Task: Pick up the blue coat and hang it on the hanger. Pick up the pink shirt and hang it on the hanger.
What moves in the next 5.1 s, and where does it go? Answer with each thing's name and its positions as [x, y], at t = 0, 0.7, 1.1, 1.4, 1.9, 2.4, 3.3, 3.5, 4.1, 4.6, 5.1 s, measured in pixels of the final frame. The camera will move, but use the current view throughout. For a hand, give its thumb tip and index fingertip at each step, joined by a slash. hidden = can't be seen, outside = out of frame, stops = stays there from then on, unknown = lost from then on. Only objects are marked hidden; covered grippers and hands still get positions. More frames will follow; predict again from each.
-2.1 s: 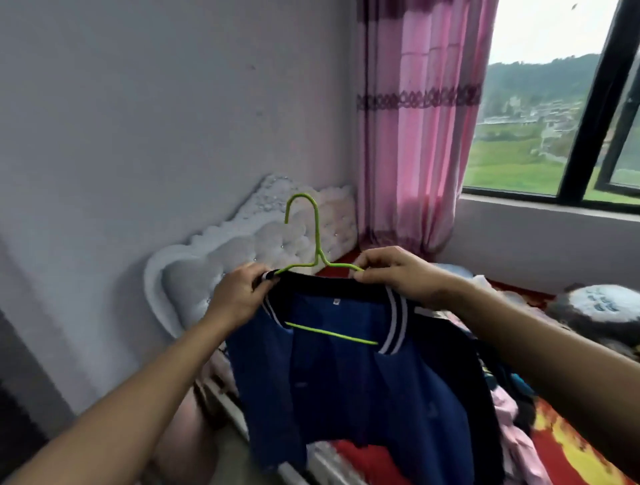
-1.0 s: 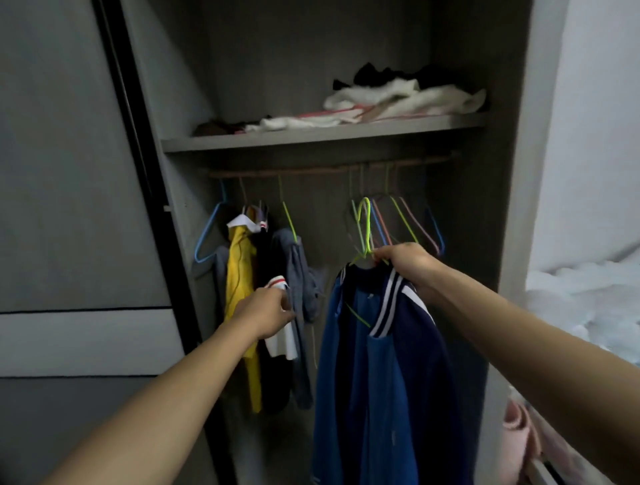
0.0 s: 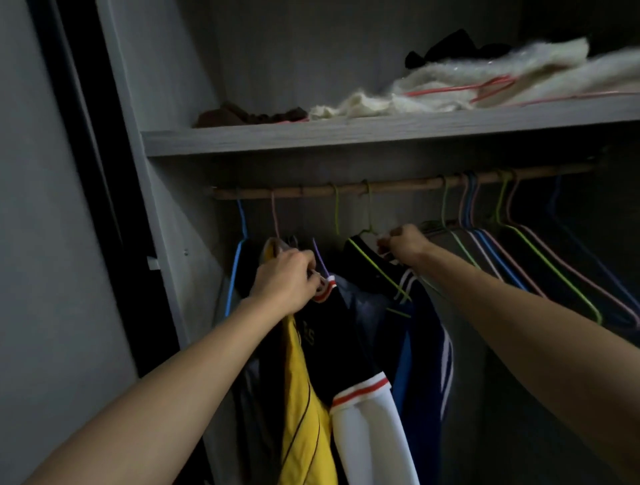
blue jacket with white stripes: [415, 360] [425, 403] [425, 403] [425, 403] [425, 403] hidden hidden hidden hidden hidden hidden
green wire hanger: [455, 240] [454, 238] [452, 238] [478, 228] outside hidden hidden hidden hidden hidden hidden
left hand: [322, 267]/[315, 261] [423, 290]/[394, 285] [394, 278]/[372, 296] [415, 268]/[399, 270] outside/[636, 430] unknown
right hand: [380, 240]/[383, 249] [467, 261]/[469, 243] [455, 245]/[456, 249] [485, 236]/[487, 243] outside unknown

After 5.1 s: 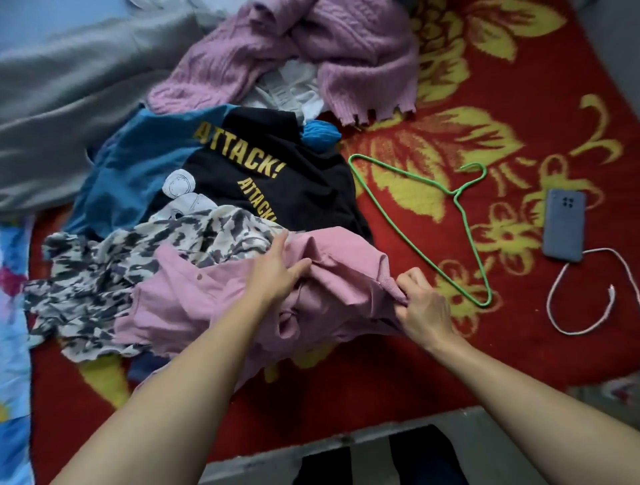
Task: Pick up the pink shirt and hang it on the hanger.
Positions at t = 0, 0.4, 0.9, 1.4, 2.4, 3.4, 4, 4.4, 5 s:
green wire hanger: [440, 212] [440, 212] [440, 212] [440, 212] [440, 212] [444, 210] [403, 193] [345, 267] [293, 290]
pink button-up shirt: [290, 300] [279, 326] [305, 378] outside [305, 387] [320, 352] [314, 347] [318, 351] [312, 360]
left hand: [310, 261]/[287, 236] [307, 353]/[287, 297] outside unknown
right hand: [396, 300]/[398, 290] [408, 363]/[412, 367] outside unknown

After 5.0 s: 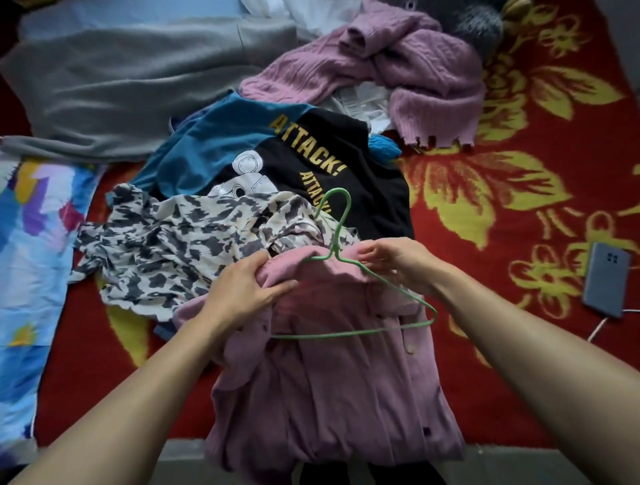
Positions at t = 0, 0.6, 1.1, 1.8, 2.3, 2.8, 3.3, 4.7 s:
green wire hanger: [335, 280] [306, 282] [322, 270] [315, 264] [320, 274] [308, 251] [301, 233] hidden
pink button-up shirt: [330, 360] [329, 364] [326, 356] [325, 348] [325, 365] [317, 348] [318, 351] hidden
left hand: [299, 285]/[262, 281] [268, 275]/[232, 287] [283, 256]/[243, 271] [274, 254]/[252, 247] [276, 271]/[263, 286] [256, 250]/[254, 254] [255, 260]/[244, 235] unknown
right hand: [365, 255]/[356, 257] [380, 276]/[374, 292] [428, 244]/[430, 235] [442, 265]/[438, 258] [384, 323]/[391, 318] [341, 236]/[344, 224] [301, 232]/[305, 227] unknown

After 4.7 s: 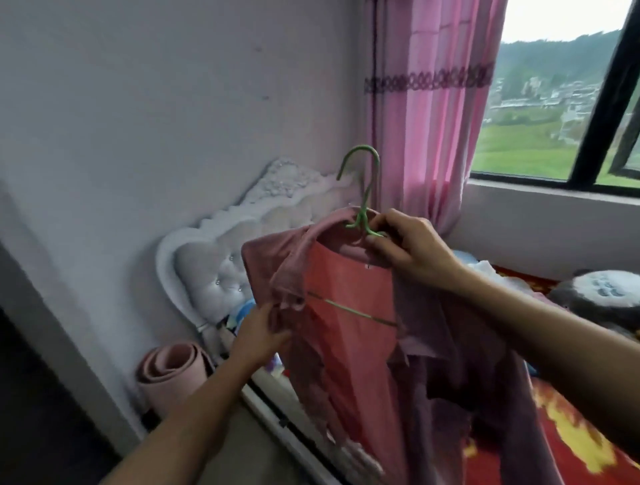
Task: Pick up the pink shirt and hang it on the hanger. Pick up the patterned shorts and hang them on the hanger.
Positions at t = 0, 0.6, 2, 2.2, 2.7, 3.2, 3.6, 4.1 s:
green wire hanger: [360, 245] outside outside outside outside outside hidden hidden
pink button-up shirt: [380, 350] [114, 439] outside outside outside outside outside hidden
pink wire hanger: hidden outside outside outside outside outside outside [310, 375]
left hand: [296, 335]/[285, 315] outside outside outside outside outside outside [149, 400]/[146, 401]
right hand: [369, 236]/[372, 234] outside outside outside outside outside outside [273, 407]/[290, 401]

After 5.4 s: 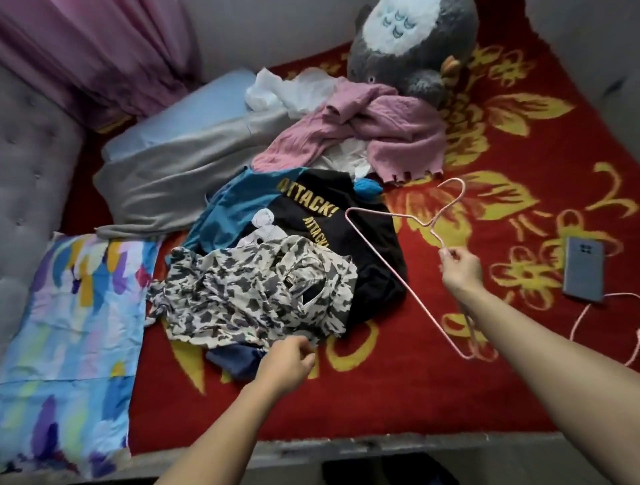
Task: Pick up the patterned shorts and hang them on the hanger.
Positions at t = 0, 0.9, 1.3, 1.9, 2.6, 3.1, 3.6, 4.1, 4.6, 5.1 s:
pink wire hanger: [420, 250] [432, 282] [432, 282] [432, 282] [432, 282] [432, 282] [431, 284] [406, 255] [330, 271] [319, 288]
black and white patterned garment: [255, 290] [239, 293] [207, 315] [76, 407] [230, 426] [323, 348] [342, 362] [337, 360] [339, 353] [331, 355]
left hand: [314, 354]/[314, 358] [296, 310]/[293, 324] [143, 359]/[122, 391] unknown
right hand: [442, 253]/[437, 258] [318, 290]/[313, 264] [232, 304]/[227, 302] outside outside/[32, 483] [361, 268]/[357, 278] [411, 274]/[427, 272] [394, 225]/[395, 232] [300, 249]/[313, 250] [316, 268]/[322, 273]

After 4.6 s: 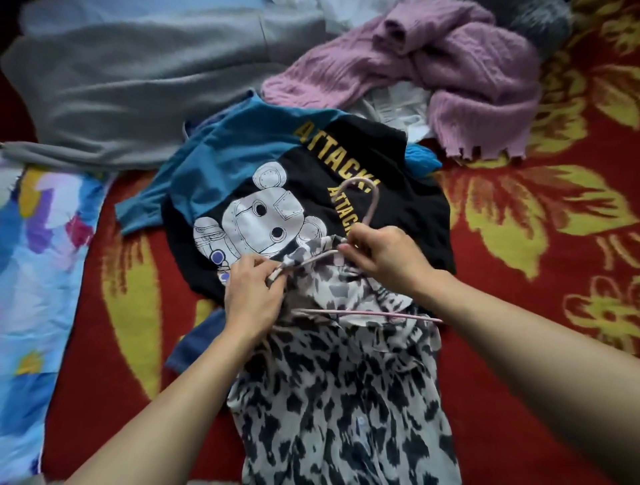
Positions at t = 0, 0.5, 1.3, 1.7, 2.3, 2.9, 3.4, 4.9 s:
pink wire hanger: [350, 265] [329, 282] [290, 282] [314, 262] [281, 277] [307, 252] [233, 294] [339, 263]
black and white patterned garment: [345, 370] [327, 373] [328, 384] [326, 383] [301, 393] [304, 387] [302, 395] [297, 398]
left hand: [281, 268]/[282, 270] [282, 279]/[273, 282] [273, 276]/[265, 289] [222, 289]/[228, 302] [189, 288]/[209, 303] [147, 319]/[154, 331] [208, 306]/[177, 301] [203, 323]/[202, 333]
right hand: [340, 247]/[356, 248] [352, 273]/[358, 280] [402, 266]/[402, 272] [410, 262]/[430, 293] [365, 266]/[372, 292] [395, 250]/[415, 284] [313, 281]/[328, 306] [351, 269]/[358, 278]

